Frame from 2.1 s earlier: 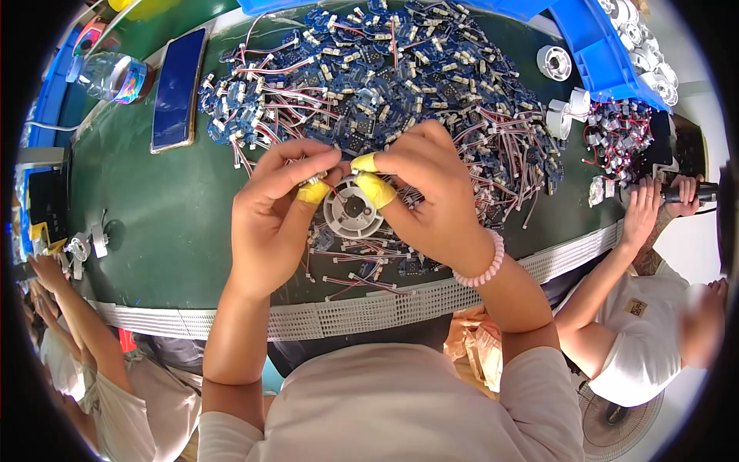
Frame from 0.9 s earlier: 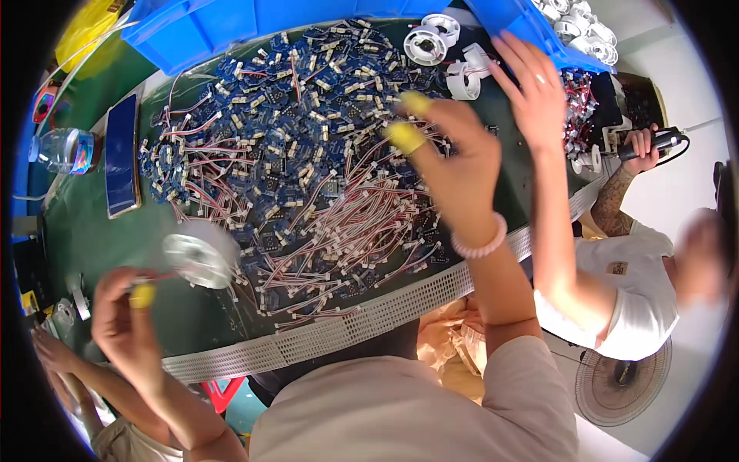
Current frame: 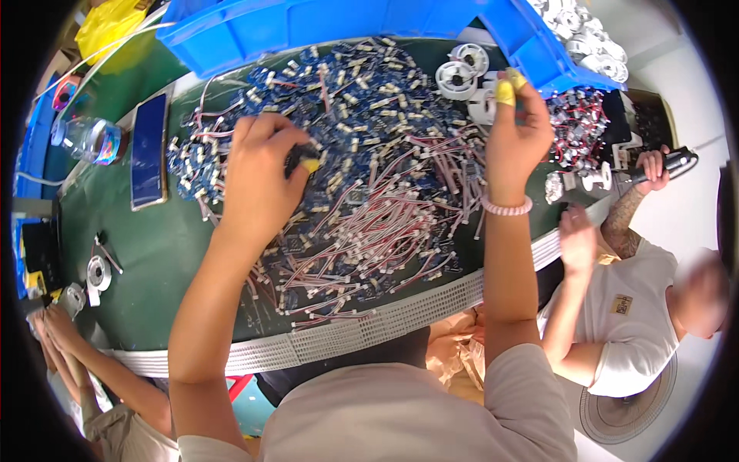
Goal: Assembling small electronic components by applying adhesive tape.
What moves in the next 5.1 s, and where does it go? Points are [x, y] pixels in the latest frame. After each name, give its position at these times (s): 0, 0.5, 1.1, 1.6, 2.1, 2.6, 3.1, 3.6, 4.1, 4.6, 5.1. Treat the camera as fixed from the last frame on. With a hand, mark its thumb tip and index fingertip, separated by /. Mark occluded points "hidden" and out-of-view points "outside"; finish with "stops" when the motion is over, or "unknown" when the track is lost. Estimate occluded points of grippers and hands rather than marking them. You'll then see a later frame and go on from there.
white round plastic housing: [470, 59] [477, 50] [317, 226] [324, 244] [324, 249] [295, 243] [288, 260] [306, 259] [312, 259] [328, 401] [311, 332]
small blue circuit board: [305, 154] [261, 217] [285, 217] [290, 230] [273, 223] [257, 217] hidden hidden hidden [323, 315] [239, 280]
left hand: [294, 160]/[298, 139] [263, 227]/[260, 205] [273, 229]/[274, 207] [279, 240]/[277, 222] [278, 246]/[286, 232] [254, 228]/[248, 210] [294, 233]/[292, 212] [301, 231]/[296, 210] [303, 230]/[303, 216] [297, 389]/[276, 363] [66, 367]/[55, 338]
right hand: [498, 84]/[504, 74] [468, 55]/[476, 55] [353, 189]/[348, 168] [308, 241]/[302, 228] [315, 252]/[310, 239] [397, 199]/[386, 179] [362, 196]/[349, 185] [337, 212]/[334, 202] [333, 221]/[336, 209] [333, 339]/[345, 324] [291, 300]/[283, 285]

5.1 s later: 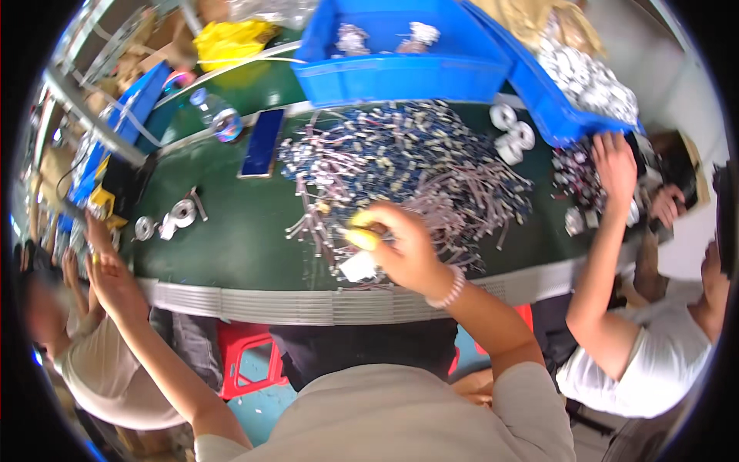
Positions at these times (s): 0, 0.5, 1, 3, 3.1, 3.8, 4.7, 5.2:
white round plastic housing: [358, 267] [220, 208] [220, 202] stops
white round plastic housing: [508, 149] [508, 149] [508, 149] hidden hidden hidden [375, 227] [372, 224]
small blue circuit board: [314, 229] [274, 206] [245, 189] stops
small blue circuit board: hidden hidden hidden hidden hidden [376, 213] [357, 198] [357, 196]
left hand: [110, 253]/[113, 233] [227, 217]/[208, 195] [134, 209]/[117, 187] [380, 221]/[384, 207] [379, 220]/[382, 206] [365, 226]/[372, 211] [358, 210]/[360, 197] [361, 212]/[362, 195]
right hand: [352, 237]/[350, 224] [316, 179]/[318, 154] [528, 158]/[535, 147] [405, 217]/[410, 211] [405, 217]/[409, 211] [390, 228]/[385, 217] [453, 163]/[453, 154] [380, 216]/[380, 207]

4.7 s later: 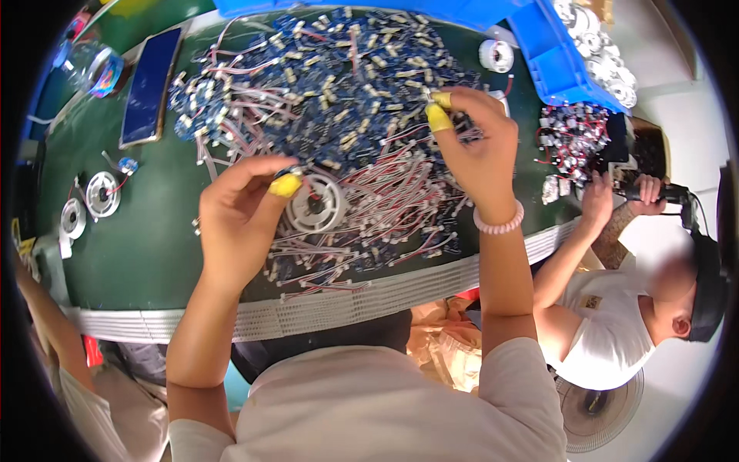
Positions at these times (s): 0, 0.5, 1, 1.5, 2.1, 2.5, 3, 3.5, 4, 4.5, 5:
white round plastic housing: [315, 203] [313, 198] [318, 204] [318, 198] hidden hidden hidden [315, 249] [147, 211] [124, 212] [124, 212]
small blue circuit board: [289, 172] [289, 173] [296, 176] [291, 171] hidden hidden hidden [312, 212] [92, 219] [117, 246] [117, 246]
left hand: [289, 183]/[291, 163] [294, 191]/[295, 162] [301, 193]/[303, 165] [295, 188]/[298, 162] [327, 190]/[321, 174] [321, 195]/[321, 178] [332, 212]/[339, 189] [306, 223]/[320, 203] [94, 227]/[89, 206] [280, 158]/[295, 135] [304, 196]/[302, 150]
right hand: [434, 111]/[438, 99] [325, 196]/[324, 179] [331, 193]/[330, 172] [330, 185]/[327, 169] [372, 181]/[369, 170] [373, 176]/[370, 162] [369, 212]/[367, 196] [336, 222]/[334, 215] [412, 139]/[399, 132] [378, 160]/[368, 142] [332, 196]/[335, 174]

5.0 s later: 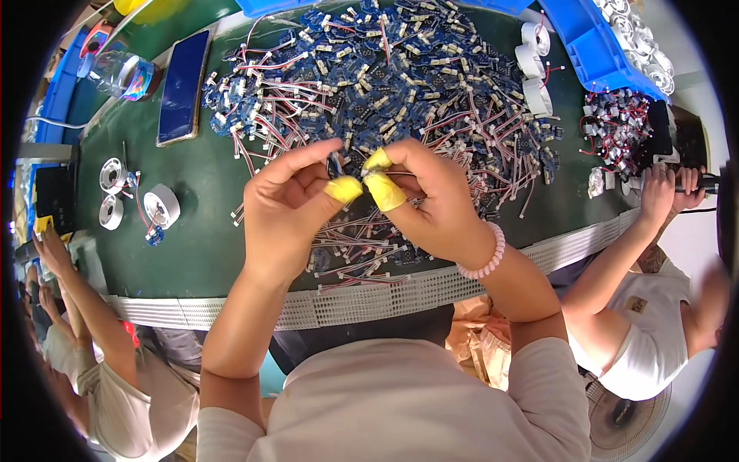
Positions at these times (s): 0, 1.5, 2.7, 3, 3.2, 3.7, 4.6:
white round plastic housing: [537, 97] [537, 97] [346, 169] [289, 197] [162, 178] [139, 152] [139, 152]
white round plastic housing: [530, 61] [530, 61] [530, 61] [530, 61] [530, 61] [490, 105] [366, 192]
small blue circuit board: [338, 165] [324, 167] [330, 179] [208, 200] hidden hidden hidden
left hand: [342, 188]/[339, 141] [328, 182]/[327, 151] [322, 186]/[328, 170] [203, 209]/[203, 189] [123, 207]/[116, 189] [335, 159]/[343, 133] [332, 190]/[343, 173]
right hand: [372, 187]/[374, 166] [534, 80]/[549, 71] [345, 205]/[353, 194] [527, 96]/[543, 81] [543, 73]/[548, 66] [517, 94]/[528, 78] [373, 188]/[367, 172]

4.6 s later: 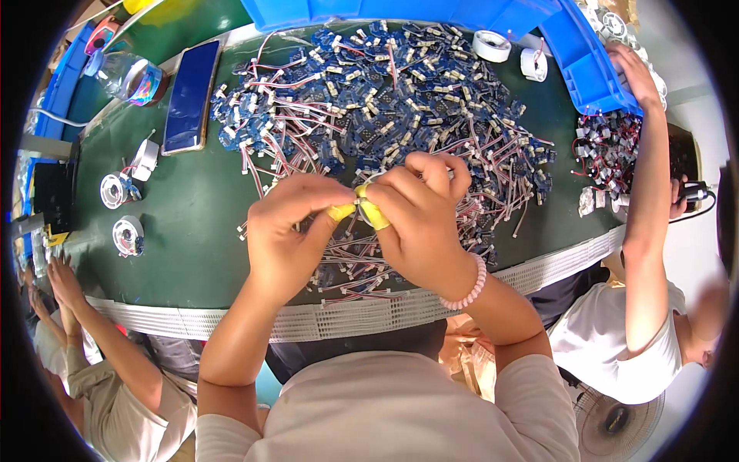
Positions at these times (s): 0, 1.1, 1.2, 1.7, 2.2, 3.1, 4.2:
white round plastic housing: [369, 213] [369, 203] [364, 207] [355, 217] [325, 207] [133, 214] [133, 214]
white round plastic housing: [533, 65] [533, 65] [533, 65] [533, 65] [533, 65] [393, 186] [395, 198]
small blue circuit board: [352, 202] [339, 181] [339, 179] [343, 187] [270, 216] hidden hidden
left hand: [337, 210]/[349, 195] [339, 193]/[339, 169] [335, 193]/[335, 169] [337, 203]/[342, 174] [267, 229]/[261, 207] [332, 194]/[331, 178] [336, 204]/[352, 183]
right hand: [376, 209]/[371, 193] [423, 151]/[431, 137] [380, 188]/[377, 170] [366, 197]/[369, 180] [411, 116]/[421, 85] [382, 184]/[381, 168] [371, 209]/[376, 194]

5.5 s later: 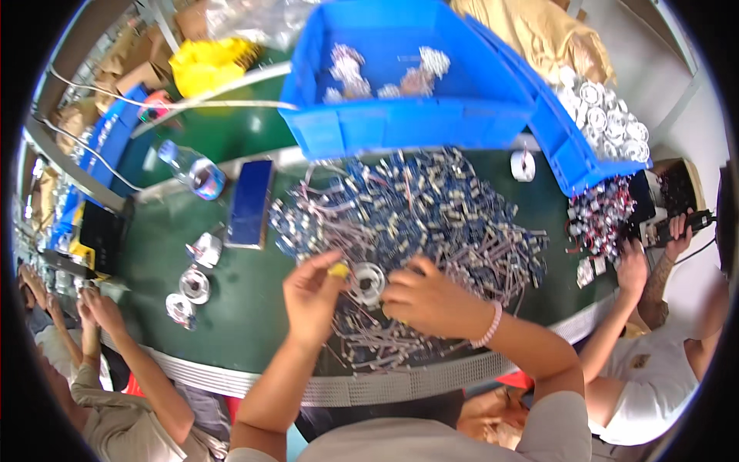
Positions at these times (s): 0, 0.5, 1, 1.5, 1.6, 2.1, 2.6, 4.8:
white round plastic housing: [366, 283] [385, 280] [385, 294] [386, 297] [382, 290] [379, 291] [380, 334] hidden
small blue circuit board: [342, 263] [352, 270] [363, 277] [374, 284] [365, 286] [367, 283] [380, 303] hidden
left hand: [340, 270]/[338, 253] [371, 285]/[379, 269] [374, 295]/[376, 281] [370, 299]/[374, 277] [365, 297]/[366, 274] [363, 292]/[366, 277] [376, 311]/[381, 300] unknown
right hand: [403, 313]/[392, 311] [424, 268]/[421, 256] [396, 293]/[395, 290] [397, 293]/[398, 284] [395, 293]/[397, 285] [383, 293]/[388, 287] [389, 309]/[391, 306] [401, 263]/[406, 259]

